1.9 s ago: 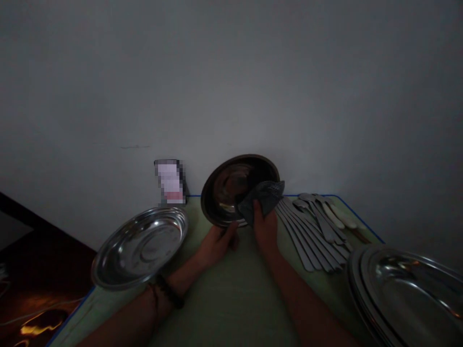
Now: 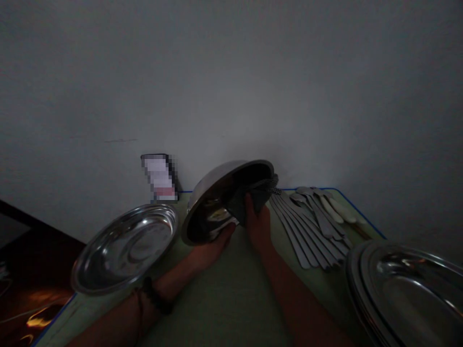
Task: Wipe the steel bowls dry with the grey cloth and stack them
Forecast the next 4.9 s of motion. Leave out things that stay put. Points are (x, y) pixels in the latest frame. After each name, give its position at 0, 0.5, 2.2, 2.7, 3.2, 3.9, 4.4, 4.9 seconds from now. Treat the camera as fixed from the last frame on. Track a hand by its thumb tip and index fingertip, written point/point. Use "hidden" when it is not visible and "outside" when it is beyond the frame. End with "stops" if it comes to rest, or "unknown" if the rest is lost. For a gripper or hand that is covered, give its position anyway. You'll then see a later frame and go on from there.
round steel bowl: (227, 200) (234, 194) (231, 189) (238, 188) (244, 189) (243, 186) (236, 186) (236, 187)
grey cloth: (253, 198) (264, 195) (256, 196) (263, 192) (269, 194) (264, 195) stops
left hand: (236, 224)/(231, 236) (231, 229)/(221, 243) (225, 214)/(224, 228) unknown
right hand: (248, 195)/(241, 203) (256, 192)/(255, 193) (244, 197)/(246, 199) (255, 193)/(255, 194) (261, 192)/(257, 194) (255, 194)/(254, 194) (247, 197)/(245, 196) (251, 196)/(248, 198)

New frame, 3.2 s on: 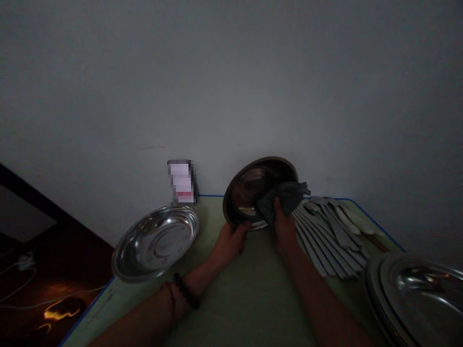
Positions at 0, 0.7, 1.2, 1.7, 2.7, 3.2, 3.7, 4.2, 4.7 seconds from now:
round steel bowl: (259, 193) (258, 191) (251, 190) (252, 190) (244, 185) (241, 188) (254, 193) (254, 191) (244, 192)
grey cloth: (282, 199) (278, 200) (272, 200) (274, 198) (268, 196) (263, 198) (278, 197) (277, 196) (271, 197)
left hand: (251, 221)/(242, 231) (245, 215)/(241, 226) (248, 218)/(242, 228) (246, 217)/(239, 228) (243, 213)/(239, 235) (245, 216)/(242, 228) (243, 217)/(232, 210) (246, 214)/(239, 209) unknown
right hand: (275, 197)/(270, 199) (270, 198)/(267, 198) (262, 200)/(259, 200) (266, 199)/(262, 202) (259, 200)/(254, 205) (255, 204)/(251, 206) (268, 199)/(268, 199) (266, 200)/(268, 198) (263, 200)/(261, 201)

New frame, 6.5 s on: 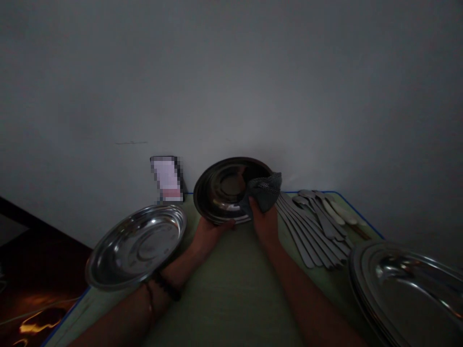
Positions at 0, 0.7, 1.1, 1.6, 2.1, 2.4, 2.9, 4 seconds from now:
left hand: (236, 221)/(230, 208) (245, 231)/(238, 213) (240, 222)/(236, 213) (247, 234)/(242, 212) (230, 213)/(229, 203) (244, 224)/(233, 201) (228, 213)/(225, 198) (224, 215)/(217, 198)

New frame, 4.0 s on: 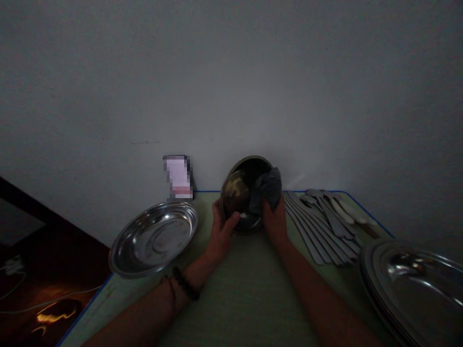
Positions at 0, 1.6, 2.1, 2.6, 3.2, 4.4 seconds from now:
round steel bowl: (247, 194) (248, 200) (236, 196) (240, 197) (245, 199) hidden
grey cloth: (266, 190) (264, 196) (250, 196) (261, 198) (239, 190) (255, 204)
left hand: (234, 210)/(226, 196) (233, 204)/(229, 190) (227, 202)/(221, 192) unknown
right hand: (264, 197)/(268, 191) (256, 203)/(257, 199) (249, 212)/(238, 210) (259, 203)/(253, 195) (232, 204)/(227, 191) (250, 212)/(255, 194)

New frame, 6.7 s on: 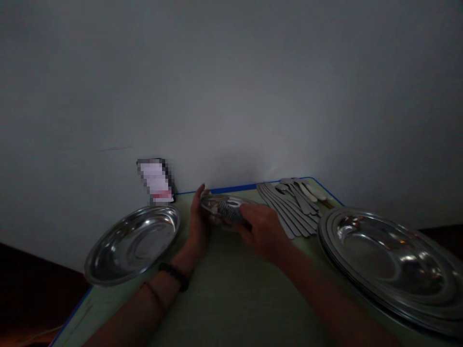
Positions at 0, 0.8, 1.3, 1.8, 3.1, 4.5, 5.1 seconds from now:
round steel bowl: (228, 209) (213, 175) (204, 179) (222, 183) (223, 198) (204, 203) (198, 171)
grey cloth: (233, 210) (221, 146) (215, 166) (251, 162) (242, 173) (227, 177) (241, 164)
left hand: (198, 194)/(205, 188) (207, 154)/(213, 161) (202, 161)/(200, 176) (193, 163)/(197, 173) (200, 170)/(201, 186) (199, 167)/(195, 185) (151, 149)/(156, 156)
right hand: (230, 221)/(234, 223) (221, 164)/(223, 145) (221, 164)/(216, 157) (249, 149)/(246, 166) (236, 163)/(241, 175) (222, 171)/(223, 177) (240, 153)/(232, 163)

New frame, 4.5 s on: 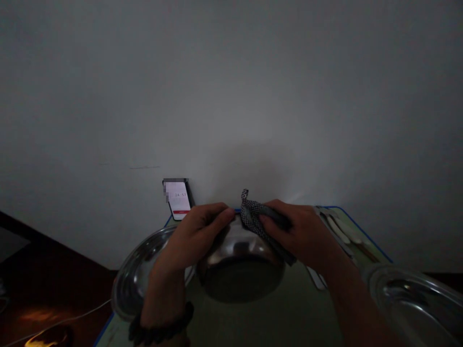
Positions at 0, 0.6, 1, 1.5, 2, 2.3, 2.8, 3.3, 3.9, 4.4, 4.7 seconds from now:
round steel bowl: (240, 255) (231, 209) (246, 234) (238, 248) (238, 227) (237, 219) (235, 220) (229, 188) (243, 180) (241, 198) (240, 197)
grey cloth: (263, 223) (275, 203) (287, 205) (267, 216) (277, 200) (275, 194) (248, 190) (261, 188) (281, 182) (268, 190) (266, 191)
left hand: (237, 212)/(230, 231) (187, 183)/(191, 191) (219, 199)/(221, 211) (222, 203)/(218, 228) (206, 188)/(210, 204) (210, 184)/(213, 199) (220, 184)/(226, 197) (193, 188)/(206, 173) (210, 185)/(224, 174) (214, 187)/(225, 185) (215, 188)/(224, 184)
right hand: (259, 217)/(257, 219) (276, 192)/(264, 198) (279, 195)/(278, 208) (263, 205)/(267, 217) (274, 187)/(270, 200) (275, 184)/(268, 188) (251, 206)/(240, 177) (263, 198)/(277, 172) (278, 191)/(292, 168) (269, 189)/(276, 176) (266, 191)/(273, 178)

